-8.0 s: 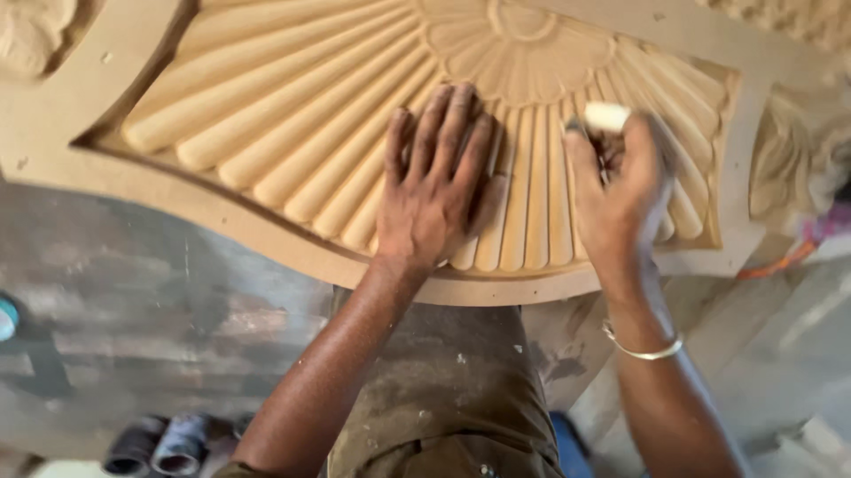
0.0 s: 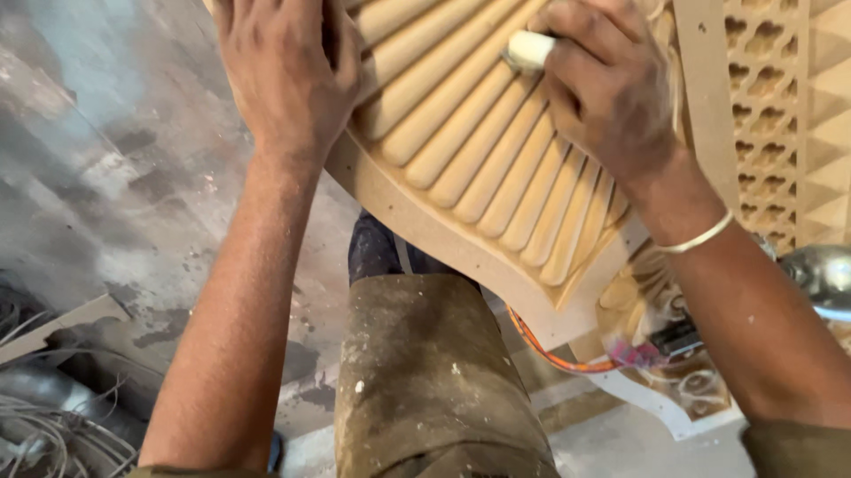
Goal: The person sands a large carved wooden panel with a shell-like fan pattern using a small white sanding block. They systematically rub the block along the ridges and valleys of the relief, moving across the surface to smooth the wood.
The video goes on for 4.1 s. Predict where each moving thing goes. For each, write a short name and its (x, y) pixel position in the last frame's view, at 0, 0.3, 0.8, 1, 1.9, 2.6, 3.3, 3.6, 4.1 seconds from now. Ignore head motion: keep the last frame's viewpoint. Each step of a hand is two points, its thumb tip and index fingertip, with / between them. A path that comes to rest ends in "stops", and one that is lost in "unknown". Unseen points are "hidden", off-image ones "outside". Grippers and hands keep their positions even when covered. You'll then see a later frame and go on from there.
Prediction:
small folded gray sandpaper piece: (512, 60) (502, 94) (485, 149) (477, 177) outside (569, 10) (443, 105) (500, 24) hidden
right hand: (505, 146)/(494, 135) (487, 128)/(485, 127) (489, 138)/(485, 133) (495, 191)/(494, 162) (593, 147)/(617, 112) (591, 151)/(604, 122) (588, 129)/(597, 111) (612, 121)/(625, 106) (612, 127)/(629, 113)

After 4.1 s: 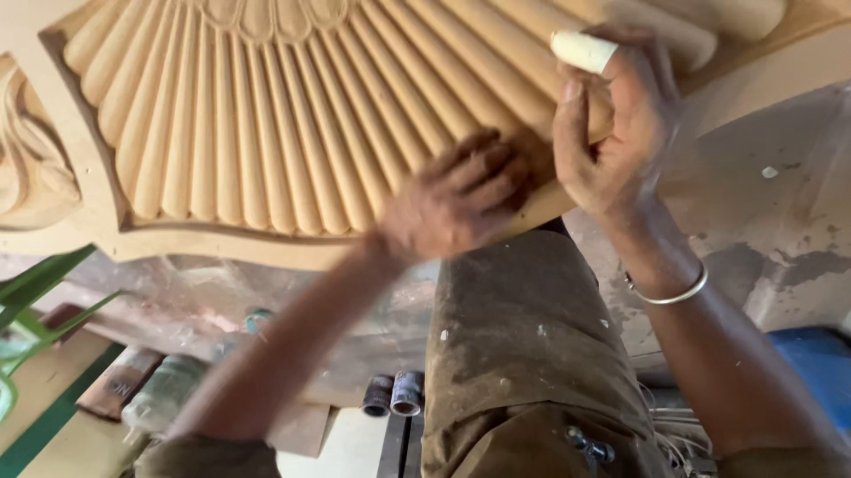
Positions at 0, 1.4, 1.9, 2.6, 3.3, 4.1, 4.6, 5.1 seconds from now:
small folded gray sandpaper piece: hidden (506, 122) (504, 138) (502, 159) (521, 136) hidden hidden (538, 158)
left hand: (508, 166)/(523, 166) (482, 194)/(520, 195) (491, 206)/(518, 201) (481, 204)/(515, 198) (535, 163)/(549, 162) (495, 118)/(496, 89) (516, 123)/(531, 115) (521, 163)/(499, 142)
right hand: (580, 74)/(575, 53) (628, 43)/(632, 73) (640, 43)/(632, 55) (639, 50)/(640, 38) (645, 57)/(629, 52) (648, 58)/(631, 49) (639, 75)/(642, 51) (551, 181)/(561, 150)

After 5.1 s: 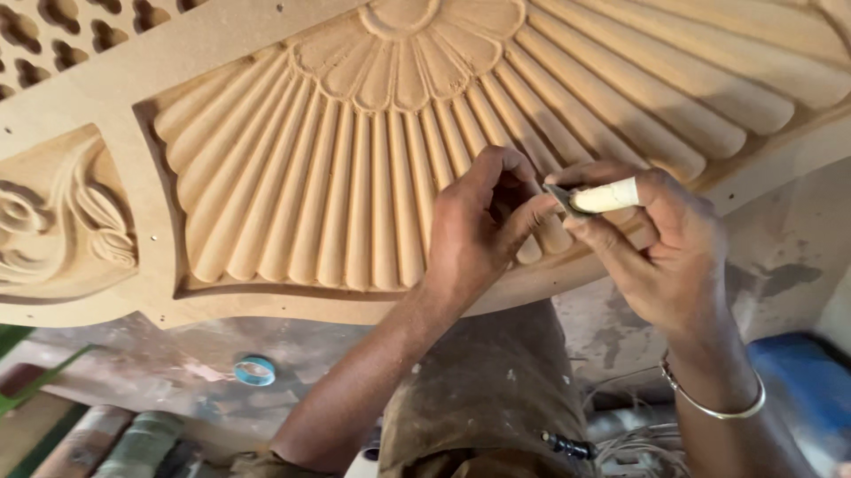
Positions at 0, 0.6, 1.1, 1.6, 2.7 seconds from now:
small folded gray sandpaper piece: (565, 202) (643, 180) (612, 179) hidden (594, 67)
left hand: (546, 205)/(524, 186) (544, 230)/(566, 158) (540, 199)/(515, 120) (522, 187)/(492, 109) (505, 165)/(476, 106)
right hand: (582, 223)/(591, 197) (622, 180)/(640, 172) (598, 181)/(619, 167) (549, 123)/(561, 118) (546, 85)/(561, 59)

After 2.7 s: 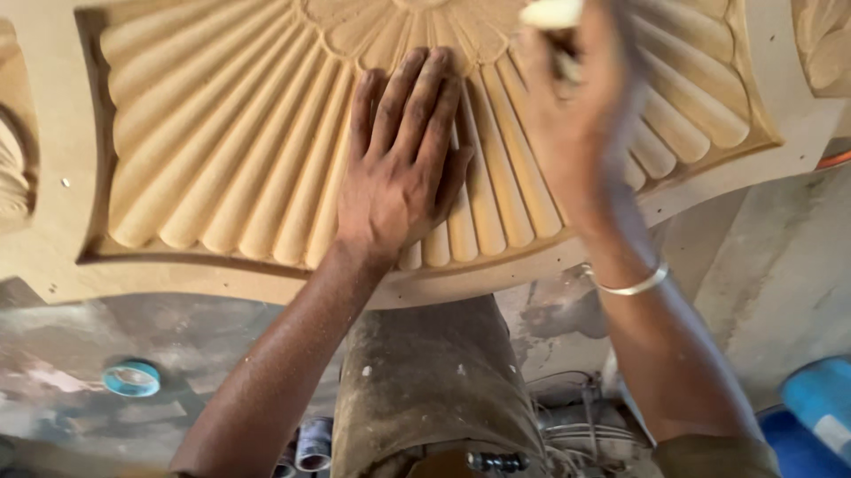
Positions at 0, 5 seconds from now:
small folded gray sandpaper piece: (565, 56) (480, 206)
right hand: (520, 66)/(536, 43) (520, 225)/(503, 221)

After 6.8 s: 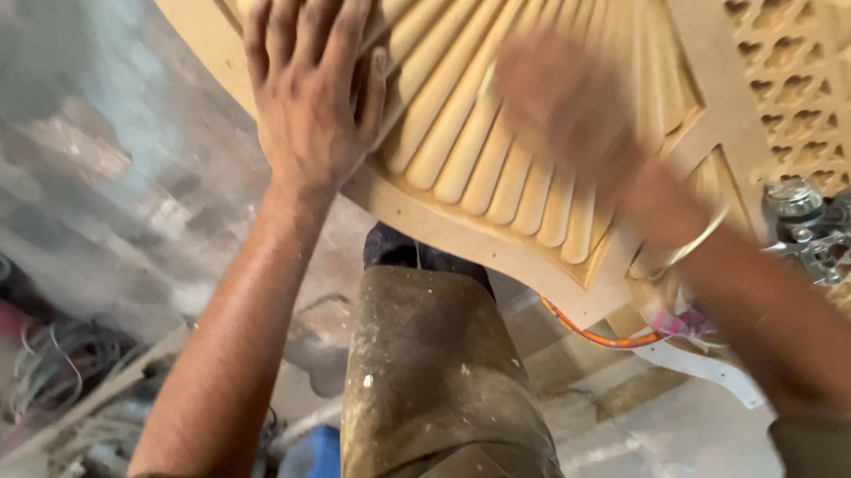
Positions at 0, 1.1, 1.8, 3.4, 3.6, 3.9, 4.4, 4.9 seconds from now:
left hand: (374, 61)/outside (593, 151)/(635, 134) (603, 174)/(617, 181) (527, 215)/(542, 224) (647, 152)/(649, 145) (634, 172)/(642, 170) (645, 109)/(653, 112) (630, 156)/(652, 130)
right hand: (487, 142)/(473, 125) (678, 174)/(689, 161) (697, 151)/(701, 140) unknown

